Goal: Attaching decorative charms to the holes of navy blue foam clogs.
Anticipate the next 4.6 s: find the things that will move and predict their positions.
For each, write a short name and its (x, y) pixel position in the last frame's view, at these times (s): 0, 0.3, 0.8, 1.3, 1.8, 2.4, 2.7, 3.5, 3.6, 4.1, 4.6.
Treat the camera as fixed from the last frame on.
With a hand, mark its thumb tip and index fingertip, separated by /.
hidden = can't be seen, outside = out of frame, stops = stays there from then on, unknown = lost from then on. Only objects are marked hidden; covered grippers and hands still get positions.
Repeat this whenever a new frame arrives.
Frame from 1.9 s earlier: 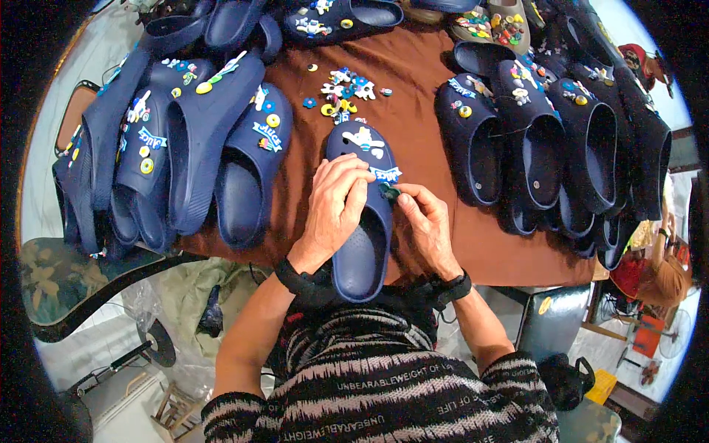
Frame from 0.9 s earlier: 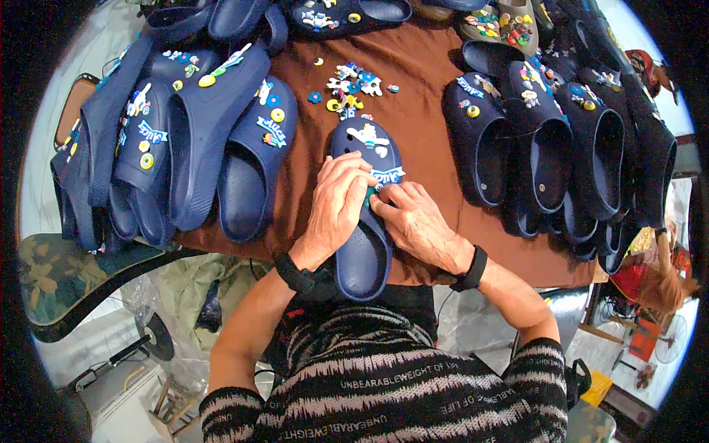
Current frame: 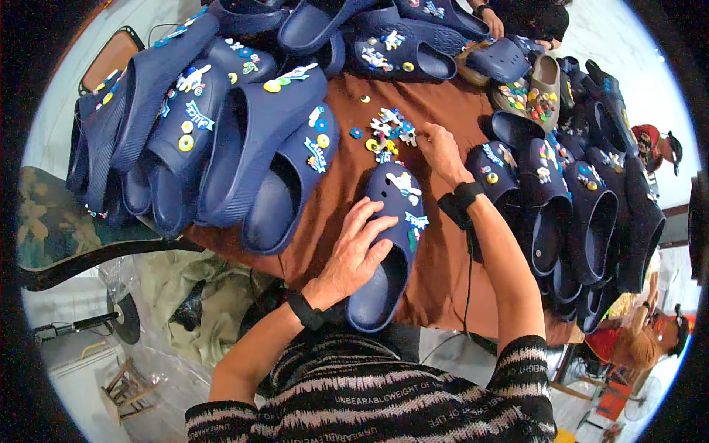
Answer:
blue flower charm: hidden hidden (405, 133) (396, 176) (400, 182) (403, 179) (396, 194) (395, 218) (398, 221) (368, 213) (353, 256)
left hand: (389, 242)/(392, 221) (391, 246)/(393, 221) (391, 242)/(375, 201) (391, 240)/(377, 205) (390, 239)/(377, 204) (388, 236)/(378, 204) (396, 208)/(391, 193) (386, 225)/(390, 219) (388, 227)/(391, 220) (367, 214)/(366, 210) (351, 261)/(350, 253)
right hand: (420, 136)/(420, 131) (402, 124)/(399, 115) (410, 134)/(413, 131) (399, 177)/(399, 174) (401, 180)/(401, 179) (408, 176)/(401, 170) (403, 195)/(396, 184) (396, 225)/(397, 207) (398, 229)/(397, 214) (414, 163)/(413, 163) (362, 142)/(358, 130)

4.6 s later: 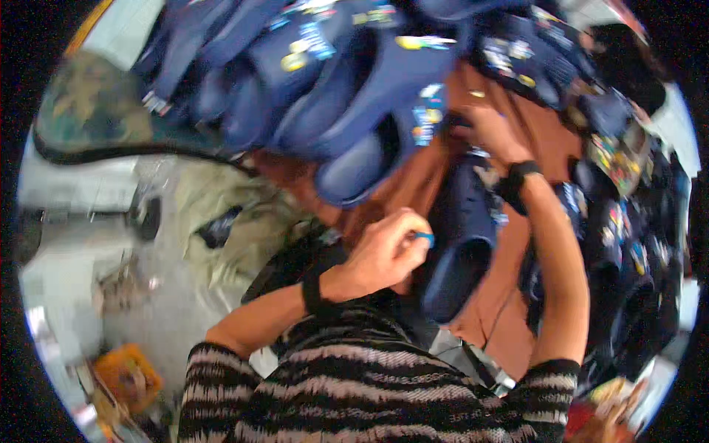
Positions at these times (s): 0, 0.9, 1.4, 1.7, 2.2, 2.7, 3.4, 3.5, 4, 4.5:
navy clog with rabbit and banner charms: (461, 235) (461, 235) (481, 237) (470, 242) (456, 241) (459, 241) (467, 238) (468, 239) (466, 242) (461, 242)
blue flower charm: (476, 129) (502, 147) (494, 182) (485, 185) (485, 192) (485, 195) stops
left hand: (421, 242)/(422, 234) (234, 218)/(238, 207) (459, 260)/(462, 217) (449, 244)/(470, 219) (434, 237)/(459, 213) (437, 234)/(461, 210) (442, 232)/(475, 207) stops
right hand: (457, 131)/(457, 118) (508, 148)/(504, 143) (493, 188)/(493, 178) (482, 197)/(485, 184) (479, 203)/(482, 194) (482, 215)/(478, 201) (484, 166)/(485, 159) (485, 165)/(486, 158) (485, 181)/(489, 176) (483, 185)/(489, 182)

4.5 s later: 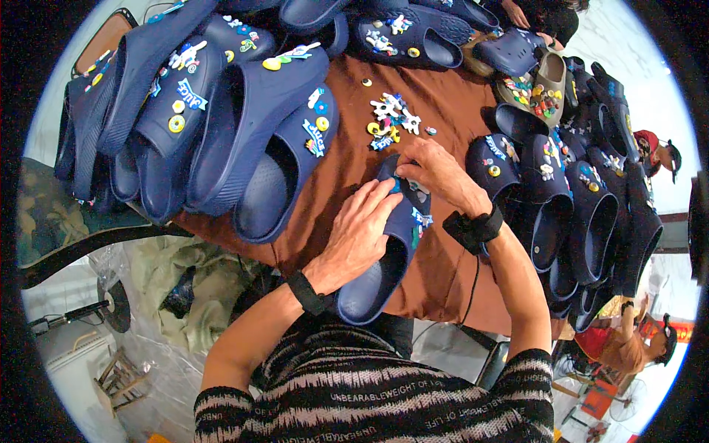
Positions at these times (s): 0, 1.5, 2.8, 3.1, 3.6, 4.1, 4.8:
small pink and blue charm: (431, 131) (431, 131) (431, 131) (428, 136) (388, 175) (366, 207) hidden
left hand: (374, 230)/(396, 197) (381, 230)/(397, 198) (360, 237)/(359, 190) (362, 236)/(360, 189) (365, 236)/(358, 190) (368, 236)/(357, 187) (366, 237)/(376, 196)
right hand: (399, 171)/(405, 166) (407, 185)/(405, 178) (428, 137)/(434, 131) (424, 144)/(432, 141) (393, 173)/(394, 175) (373, 204)/(383, 196) (401, 165)/(408, 158)

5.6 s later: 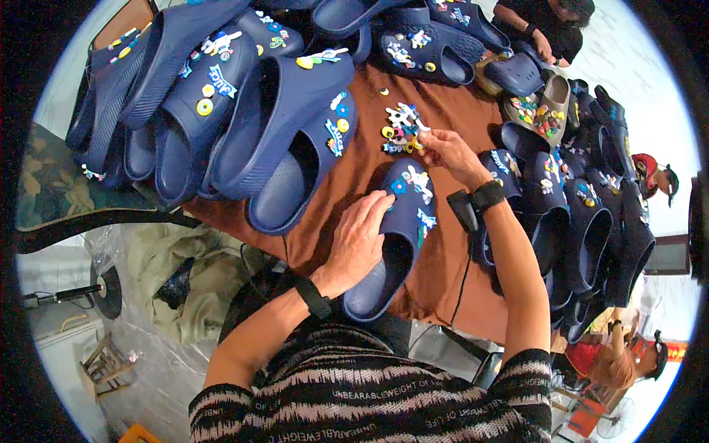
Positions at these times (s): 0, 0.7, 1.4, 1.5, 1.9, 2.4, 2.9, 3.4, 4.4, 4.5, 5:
yellow ring charm: (418, 143) (398, 200) (394, 204) (395, 201) (394, 199) (393, 198) (394, 199) (397, 196) (401, 189) (403, 186) (398, 200)
left hand: (376, 234)/(390, 197) (372, 233)/(385, 200) (374, 234)/(387, 204) (374, 233)/(388, 202) (372, 233)/(389, 204) (371, 231)/(390, 202) (380, 235)/(391, 206) (377, 234)/(390, 210) (399, 239)/(391, 206) stops
right hand: (419, 134)/(417, 146) (390, 195)/(402, 198) (391, 203)/(412, 186) (395, 203)/(415, 193) (395, 194)/(415, 196) (390, 200)/(403, 190) (400, 208)/(400, 198) (403, 210)/(393, 207) (405, 190)/(402, 190) (407, 192)/(405, 189) (406, 211)/(405, 206)

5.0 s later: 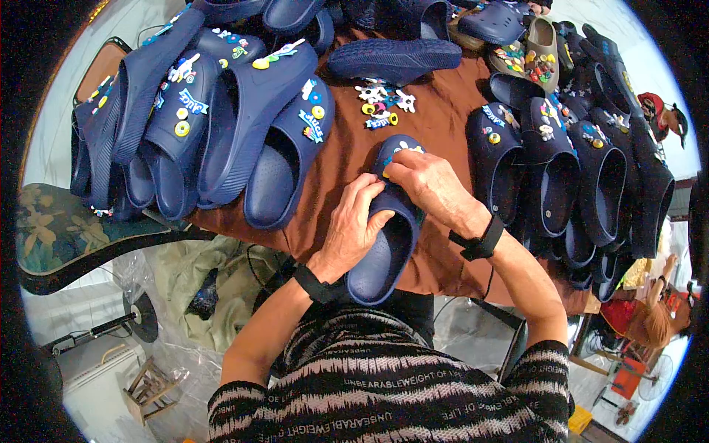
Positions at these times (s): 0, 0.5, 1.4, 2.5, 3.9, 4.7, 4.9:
navy clog with rabbit and banner charms: (387, 219) (386, 221) (388, 217) (385, 218) (387, 218) (389, 204) (326, 127)
green charm: (419, 210) (419, 210) (419, 210) (419, 210) (419, 210) (377, 140) (358, 112)
blue flower charm: (390, 164) (390, 164) (390, 164) (390, 164) (390, 164) (391, 140) (312, 30)
small round white charm: hidden hidden (398, 152) (398, 152) hidden (400, 127) hidden
yellow ring charm: (385, 174) (389, 175) (394, 177) (394, 177) (394, 177) (389, 154) (305, 49)
left hand: (394, 214)/(379, 183) (394, 213)/(380, 186) (401, 194)/(392, 167) (389, 184)/(382, 173) (403, 211)/(390, 174) (360, 198)/(387, 152) (257, 119)/(291, 47)
right hand: (399, 184)/(397, 179) (398, 191)/(395, 186) (420, 176)/(416, 167) (411, 175)/(398, 166) (396, 170)/(391, 163) (426, 272)/(401, 234) outside

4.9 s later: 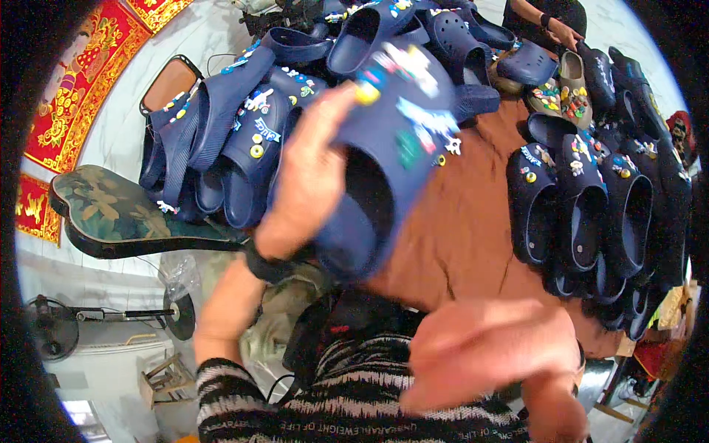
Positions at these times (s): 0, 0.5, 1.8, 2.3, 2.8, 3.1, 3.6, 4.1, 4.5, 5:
navy clog with rabbit and banner charms: (382, 161) (263, 107) (273, 89) stops
green charm: (408, 150) (268, 77) stops
blue flower charm: (371, 78) (251, 50) hidden hidden hidden hidden hidden hidden hidden hidden
yellow ring charm: (366, 94) (240, 63) (248, 62) (248, 62) (248, 62) (248, 62) (248, 62) (248, 62) (248, 62) hidden
navy clog with assorted charms: (474, 101) (474, 101) (411, 114) (352, 7) (321, 30) (318, 20) stops
plain navy clog: (459, 47) (459, 47) (459, 47) (459, 47) (475, 47) (498, 135) (462, 228) (464, 220) (468, 228) (464, 220)
heap of colourful charms: (435, 142) (435, 142) (435, 142) (435, 142) (435, 142) (435, 142) (434, 144) (453, 157) (456, 148) (461, 135)
left hand: (326, 148)/(355, 92) (230, 86)/(237, 58) (442, 176)/(422, 148) (342, 19)/(330, 10) (311, 9)/outside (398, 1)/outside (422, 123)/(407, 106) (473, 121)/(465, 108) (438, 184)/(436, 145) (449, 144)/(451, 115)
right hand: (525, 441)/(421, 403) (401, 412)/(361, 352) (445, 145)/(449, 139) (455, 90)/(460, 83) (460, 69)/(459, 69) (484, 153)/(480, 142) (418, 290)/(422, 268) (419, 278)/(419, 255) (419, 283)/(421, 259) (414, 275)/(415, 250)

